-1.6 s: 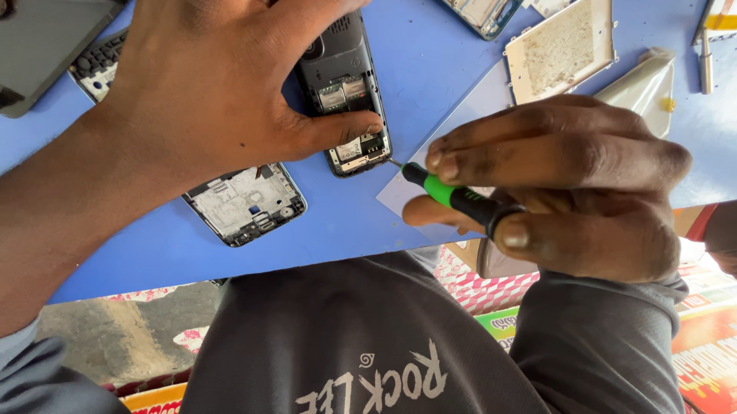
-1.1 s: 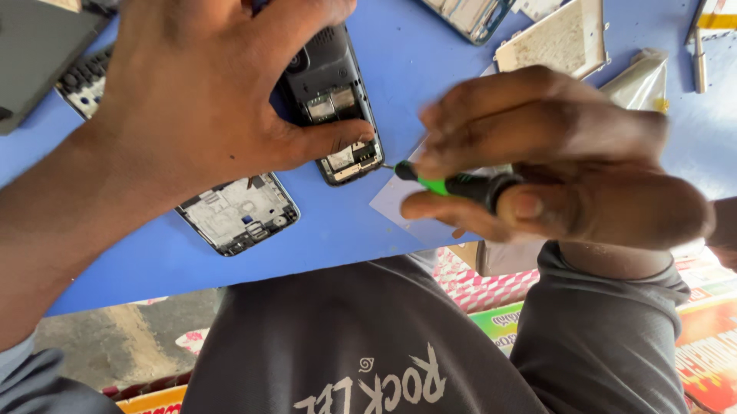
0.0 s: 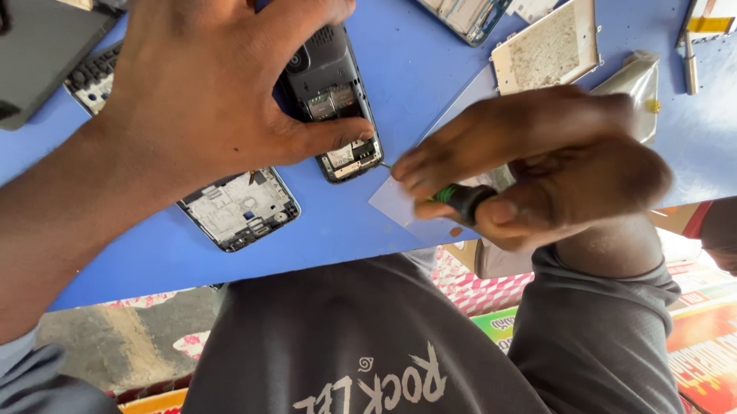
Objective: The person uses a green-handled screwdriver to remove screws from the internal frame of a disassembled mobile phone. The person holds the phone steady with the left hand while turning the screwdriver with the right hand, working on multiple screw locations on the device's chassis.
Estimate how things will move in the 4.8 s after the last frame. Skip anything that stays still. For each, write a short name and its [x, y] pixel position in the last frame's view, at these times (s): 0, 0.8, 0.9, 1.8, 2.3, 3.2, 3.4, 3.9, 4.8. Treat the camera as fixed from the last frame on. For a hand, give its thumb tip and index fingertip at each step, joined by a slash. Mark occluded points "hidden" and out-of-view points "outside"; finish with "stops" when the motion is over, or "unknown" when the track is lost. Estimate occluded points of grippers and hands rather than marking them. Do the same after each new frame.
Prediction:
green and black screwdriver: [442, 193] [422, 196] [432, 182] [426, 166] [425, 164] [432, 161] [440, 185] [462, 189] [449, 179]
right hand: [471, 217]/[498, 191] [431, 219]/[446, 205] [425, 205]/[449, 196] [426, 198]/[483, 183] [398, 209]/[442, 191] [453, 192]/[516, 149] [471, 218]/[382, 166] [505, 227]/[467, 186] [486, 200]/[516, 181]

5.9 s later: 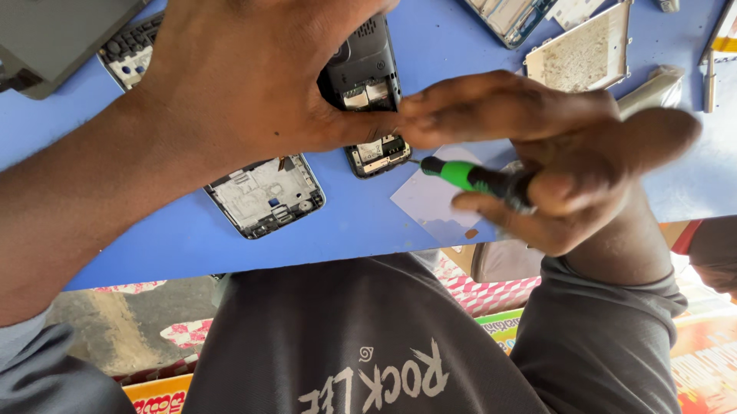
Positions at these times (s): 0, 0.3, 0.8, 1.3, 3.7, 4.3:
green and black screwdriver: [461, 175] [475, 175] [482, 165] [471, 175] [455, 161] [601, 25]
left hand: [382, 132]/[365, 10] [384, 130]/[378, 4] [386, 128]/[371, 5] [389, 133]/[381, 3] unknown
right hand: [471, 209]/[552, 192] [495, 203]/[596, 163] [469, 190]/[559, 181] [526, 195]/[463, 159] [471, 189]/[494, 160] [549, 69]/[571, 53]

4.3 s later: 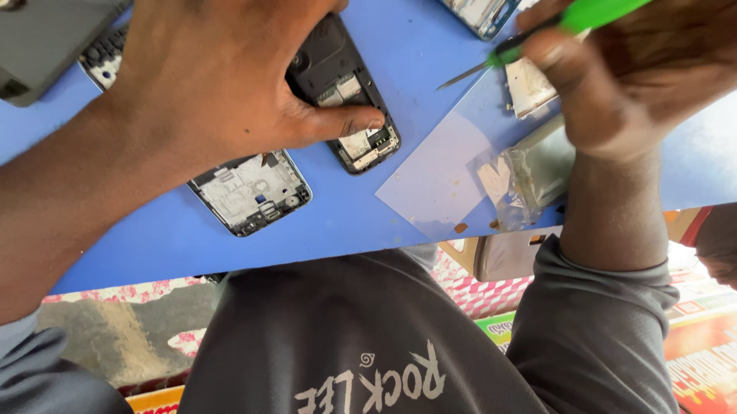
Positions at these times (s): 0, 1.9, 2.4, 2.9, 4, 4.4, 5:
green and black screwdriver: [582, 16] outside outside outside outside outside [445, 41]
small black phone with open back: [343, 92] [335, 126] [335, 126] [335, 126] [335, 126] [335, 126] [356, 98]
left hand: [357, 120]/[327, 8] [280, 79]/[205, 14] [298, 21]/outside [310, 14]/outside [228, 5]/[193, 5] [317, 135]/[325, 49] [336, 148]/[325, 57]
right hand: [533, 62]/[554, 46] outside outside outside outside outside [444, 63]/outside

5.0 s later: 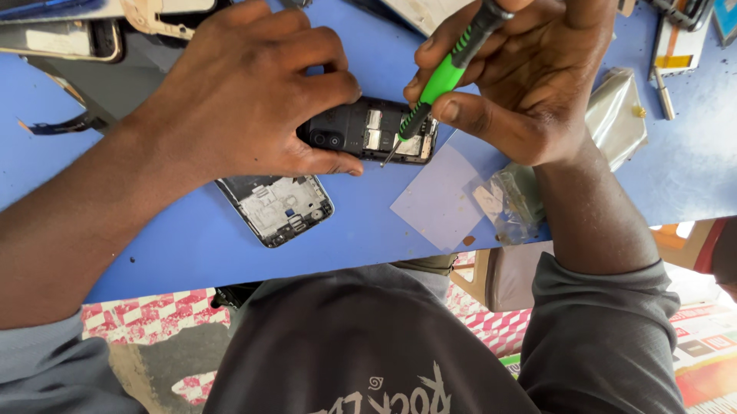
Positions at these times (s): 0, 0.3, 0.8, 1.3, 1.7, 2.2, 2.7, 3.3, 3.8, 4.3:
green and black screwdriver: [442, 80] [434, 83] [444, 76] [428, 97] [426, 118] [428, 137] [418, 170] [430, 174] [414, 161] [410, 173]
left hand: [350, 176]/[340, 98] [350, 171]/[328, 97] [351, 173]/[329, 95] [347, 172]/[324, 97] [351, 172]/[322, 96] stops
right hand: [443, 100]/outside [438, 103]/[492, 18] [444, 90]/[512, 10] [437, 112]/[491, 38] [431, 129]/[496, 56] [420, 162]/[448, 113] [397, 201]/[450, 175] [422, 176]/[457, 167] [415, 193]/[457, 169] [411, 211]/[458, 186]

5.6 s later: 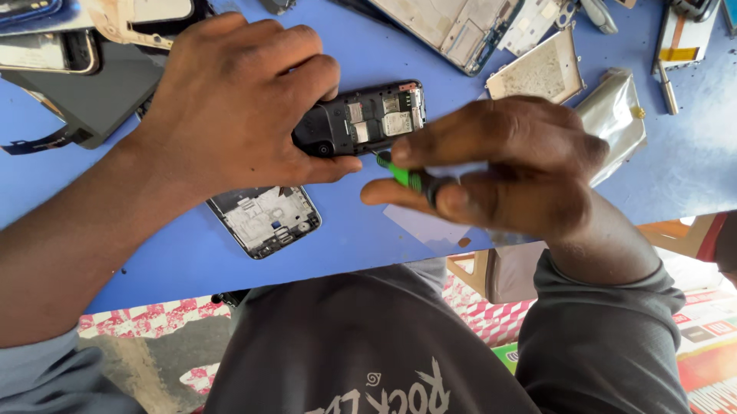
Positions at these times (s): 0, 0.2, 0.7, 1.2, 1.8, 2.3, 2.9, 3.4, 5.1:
green and black screwdriver: [403, 176] [395, 155] [404, 159] [407, 163] [410, 171] [397, 157] [415, 158] [417, 159] [386, 114]
left hand: [344, 171]/[305, 93] [345, 168]/[310, 91] [349, 172]/[313, 92] [350, 170]/[316, 94] [353, 166]/[313, 89] [348, 168]/[314, 93] [349, 166]/[315, 93] [347, 169]/[316, 92] outside
right hand: [391, 202]/[429, 181] [411, 168]/[428, 144] [392, 196]/[432, 164] [389, 206]/[424, 176] [434, 191]/[469, 168] [411, 185]/[436, 162] [415, 188]/[442, 170] [406, 192]/[451, 163] [352, 126]/[521, 113]

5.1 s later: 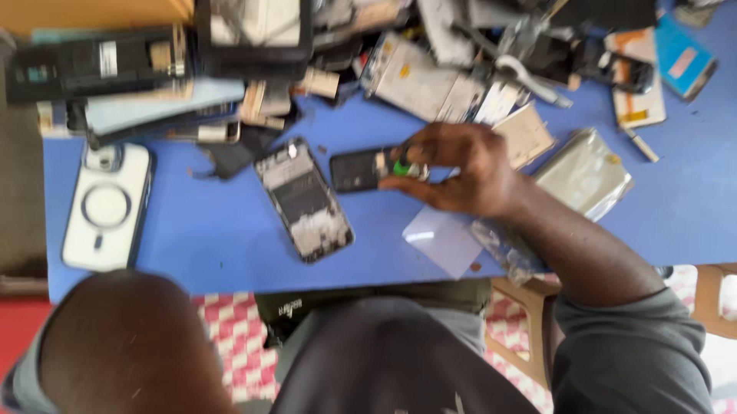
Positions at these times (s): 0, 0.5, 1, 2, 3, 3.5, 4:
green and black screwdriver: [402, 167] [407, 164] [407, 166] [426, 175] [421, 172] [426, 173] [420, 179]
small black phone with open back: [375, 169] [375, 169] [375, 169] [389, 171] stops
right hand: [386, 187]/[471, 144] [393, 187]/[461, 133] [394, 181]/[429, 147] [422, 191]/[462, 145] [430, 197]/[446, 150] [426, 193]/[458, 145] [418, 200]/[433, 160]

